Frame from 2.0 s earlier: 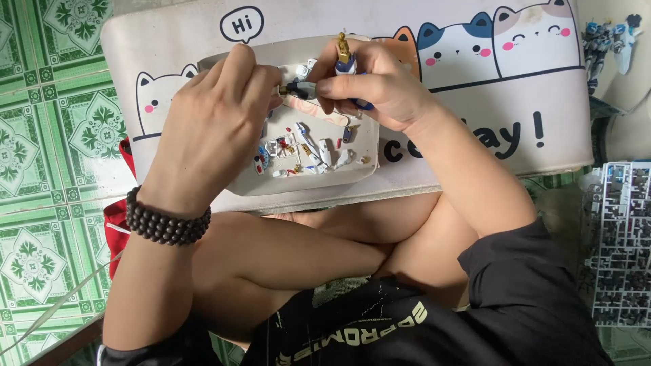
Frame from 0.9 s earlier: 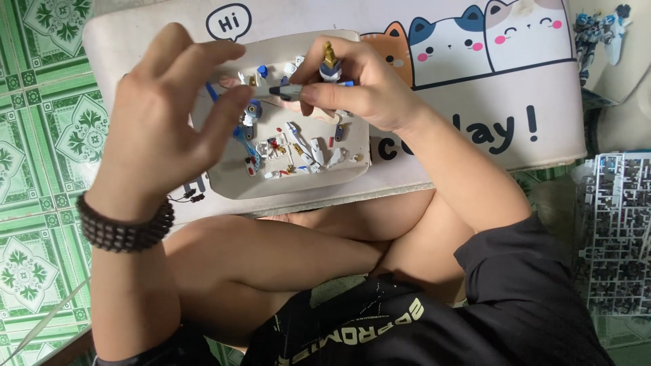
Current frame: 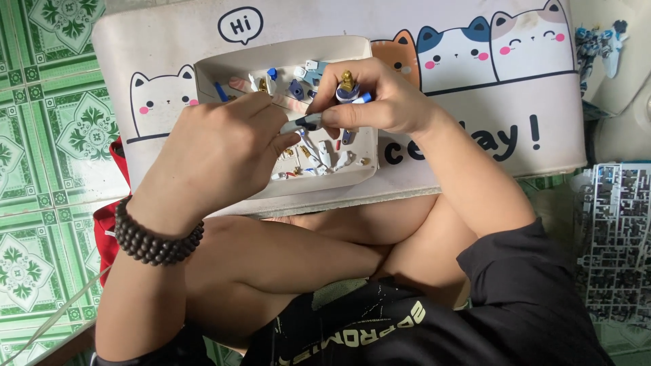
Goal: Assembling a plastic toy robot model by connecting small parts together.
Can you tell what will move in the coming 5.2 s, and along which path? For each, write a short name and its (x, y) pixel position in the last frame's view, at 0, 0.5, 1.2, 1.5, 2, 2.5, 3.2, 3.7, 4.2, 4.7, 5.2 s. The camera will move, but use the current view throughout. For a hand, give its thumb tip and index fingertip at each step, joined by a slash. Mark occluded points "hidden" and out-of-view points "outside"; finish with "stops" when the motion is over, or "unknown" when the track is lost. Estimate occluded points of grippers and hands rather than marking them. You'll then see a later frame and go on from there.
white and blue robot leg with gold joint and blue foot: (348, 91) (353, 97) (335, 125) (345, 126) (348, 129) (335, 120) (329, 123) (334, 121) (336, 121) (339, 121) (355, 93)
white and navy robot leg with gold joint: (304, 122) (298, 99) (288, 104) (301, 101) (300, 94) (290, 97) (291, 106) (296, 97) (301, 96) (310, 95) (315, 71)
shallow white cardboard parts box: (288, 117) (288, 117) (288, 117) (288, 117) (280, 107) (275, 108) stops
left hand: (288, 135)/(263, 131) (280, 108)/(276, 76) (270, 108)/(252, 131) (281, 98)/(274, 115) (280, 95)/(287, 88) (279, 121)/(282, 89) (274, 104)/(256, 122) (271, 74)/(268, 134) (290, 79)/(281, 136) (303, 79)/(294, 135) (242, 42)/(291, 106)
right hand: (321, 117)/(317, 115) (315, 109)/(311, 88) (316, 98)/(303, 89) (315, 110)/(314, 84) (321, 99)/(313, 83) (299, 100)/(301, 81) (302, 99)/(295, 88) (301, 104)/(305, 80) (304, 103)/(309, 79) (320, 90)/(316, 80) (323, 90)/(308, 57)

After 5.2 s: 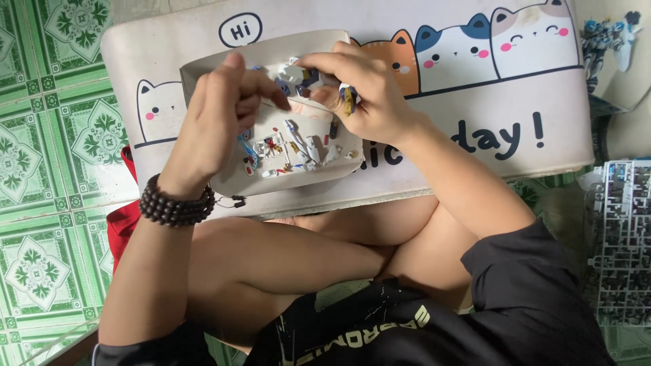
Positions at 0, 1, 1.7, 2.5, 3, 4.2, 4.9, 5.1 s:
white and navy robot leg with gold joint: (308, 76) (298, 92) (299, 101) (302, 117) (303, 114) (305, 110) (308, 110) (310, 108)
left hand: (234, 51)/(286, 110) (281, 74)/(278, 110) (285, 103)/(290, 88) (282, 121)/(282, 106) (284, 119)/(288, 103) (279, 106)/(286, 106) (287, 105)/(295, 103) (288, 100)/(287, 99)
right hand: (316, 94)/(302, 63) (302, 104)/(289, 85) (305, 107)/(296, 105) (309, 124)/(296, 117) (306, 122)/(296, 118) (312, 109)/(318, 106) (313, 105)/(326, 102) (315, 105)/(319, 98)

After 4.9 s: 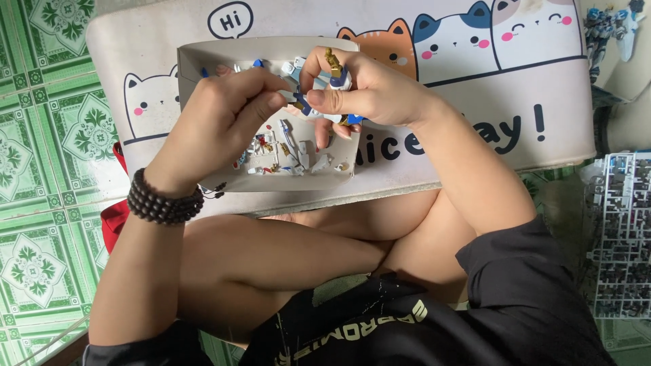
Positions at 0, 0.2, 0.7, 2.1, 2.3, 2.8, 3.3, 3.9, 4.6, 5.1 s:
white and blue robot leg with gold joint and blue foot: (340, 81) (342, 80) (340, 85) (344, 86) (342, 86) (342, 90) (348, 87) (371, 107) (360, 98) (357, 80)
white and navy robot leg with gold joint: (302, 102) (304, 100) (307, 109) (313, 121) (313, 122) (316, 126) (318, 122) (352, 151) (329, 143) (313, 110)
left hand: (279, 97)/(288, 94) (281, 91)/(280, 91) (285, 106)/(275, 106) (260, 97)/(282, 106) (278, 107)/(281, 109) (255, 104)/(270, 134) (282, 102)/(289, 111) (268, 119)/(286, 95) (279, 123)/(300, 132) (241, 71)/(238, 59)
right hand: (306, 97)/(321, 93) (308, 97)/(314, 90) (310, 106)/(313, 109) (315, 110)/(319, 117) (315, 112)/(321, 118) (318, 117)/(327, 122) (323, 115)/(314, 116) (358, 142)/(340, 159) (345, 131)/(323, 142) (331, 108)/(308, 110)

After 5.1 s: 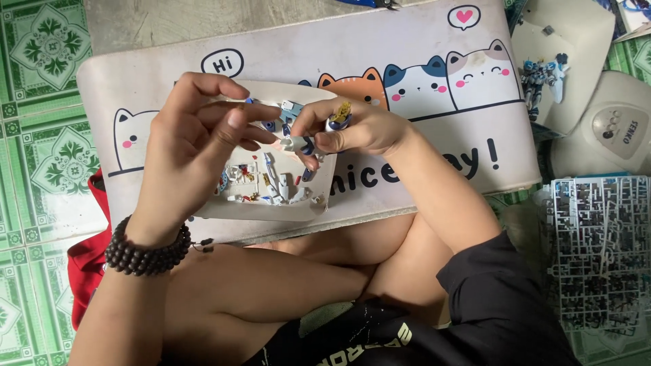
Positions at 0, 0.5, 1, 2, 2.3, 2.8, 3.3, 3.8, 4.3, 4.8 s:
white and blue robot leg with gold joint and blue foot: (339, 120) (332, 111) (330, 109) (327, 105) (324, 109) (320, 127) (324, 131) (324, 125) (342, 104) (355, 72)
white and navy robot leg with gold joint: (301, 145) (287, 123) (279, 122) (295, 104) (295, 109) (291, 126) (291, 140) (298, 137) (315, 105) (327, 59)
blue and white robot foot: hidden hidden hidden hidden hidden hidden (311, 167) (319, 162) (335, 138) (344, 100)
left hand: (243, 113)/(239, 103) (276, 127)/(274, 118) (252, 105)/(256, 113) (276, 167)/(283, 158) (275, 169)/(282, 161) (283, 128)/(273, 112) (289, 136)/(283, 135) (290, 136)/(297, 129) (275, 158)/(285, 154) (253, 126)/(243, 143)
right hand: (318, 143)/(297, 145) (304, 122)/(284, 124) (299, 124)/(284, 122) (300, 120)/(278, 113) (297, 126)/(273, 115) (296, 149)/(284, 145) (300, 152)/(285, 152) (304, 137)/(298, 146) (316, 120)/(300, 127) (329, 69)/(311, 80)

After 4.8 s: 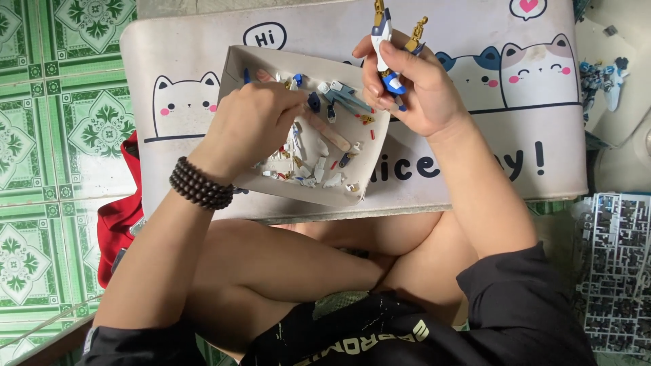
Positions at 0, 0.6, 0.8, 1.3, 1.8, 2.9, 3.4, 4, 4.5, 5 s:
white and blue robot leg with gold joint and blue foot: (410, 53) (409, 54) (408, 54) (401, 63) (403, 63) (384, 96) (387, 94) (384, 95) (377, 112) (379, 111)
white and navy robot leg with gold joint: (381, 37) (380, 37) (379, 37) (371, 48) (370, 49) (350, 91) (347, 89) (344, 91) (339, 115) (345, 112)
blue, white and gold robot torso: (284, 85) (279, 97) (276, 96) (252, 57) (286, 93) (326, 113) (318, 109) (308, 132) stops
tiny gold connector piece: hidden hidden hidden hidden hidden hidden hidden hidden (288, 66) (321, 77)
left hand: (292, 103)/(280, 119) (275, 97)/(264, 99) (286, 111)/(256, 108) (261, 74)/(231, 58) (274, 108)/(275, 78) (300, 94)/(316, 94) (299, 109)/(310, 93) (289, 95)/(307, 93) (288, 62)/outside (325, 78)/outside
right hand: (383, 48)/(360, 59) (380, 50)/(357, 60) (379, 50)/(357, 62) (372, 59)/(345, 70) (371, 57)/(346, 72) (349, 112)/(332, 95) (352, 98)/(332, 102) (350, 101)/(327, 106) (347, 125)/(325, 123) (354, 122)/(322, 115)

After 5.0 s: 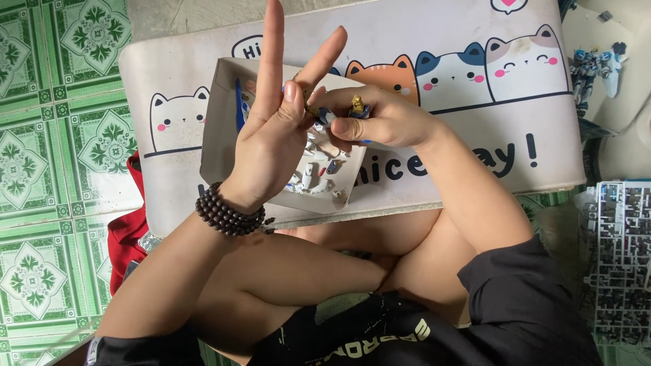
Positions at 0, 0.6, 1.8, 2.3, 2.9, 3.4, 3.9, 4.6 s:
white and blue robot leg with gold joint and blue foot: (358, 114) (357, 100) (361, 98) (355, 113) (356, 110) (353, 113) (355, 111) (361, 110)
white and navy robot leg with gold joint: (325, 117) (320, 98) (322, 96) (316, 115) (316, 113) (316, 115) (318, 115) (324, 120)
tiny gold connector piece: (296, 85) (285, 85) hidden (297, 107) (299, 105) (299, 107) (301, 106) (314, 110)
left hand: (295, 87)/(269, 13) (287, 87)/(295, 65) (254, 91)/(252, 90) (293, 109)/(287, 100) (293, 105)/(290, 98) (291, 109)/(301, 97) (286, 106)/(290, 96) (263, 147)/(274, 155)
right hand: (334, 127)/(304, 121) (327, 104)/(324, 121) (327, 104)/(310, 117) (324, 122)/(302, 121) (325, 120)/(302, 113) (320, 124)/(299, 121) (323, 123)/(305, 125) (333, 121)/(302, 122)

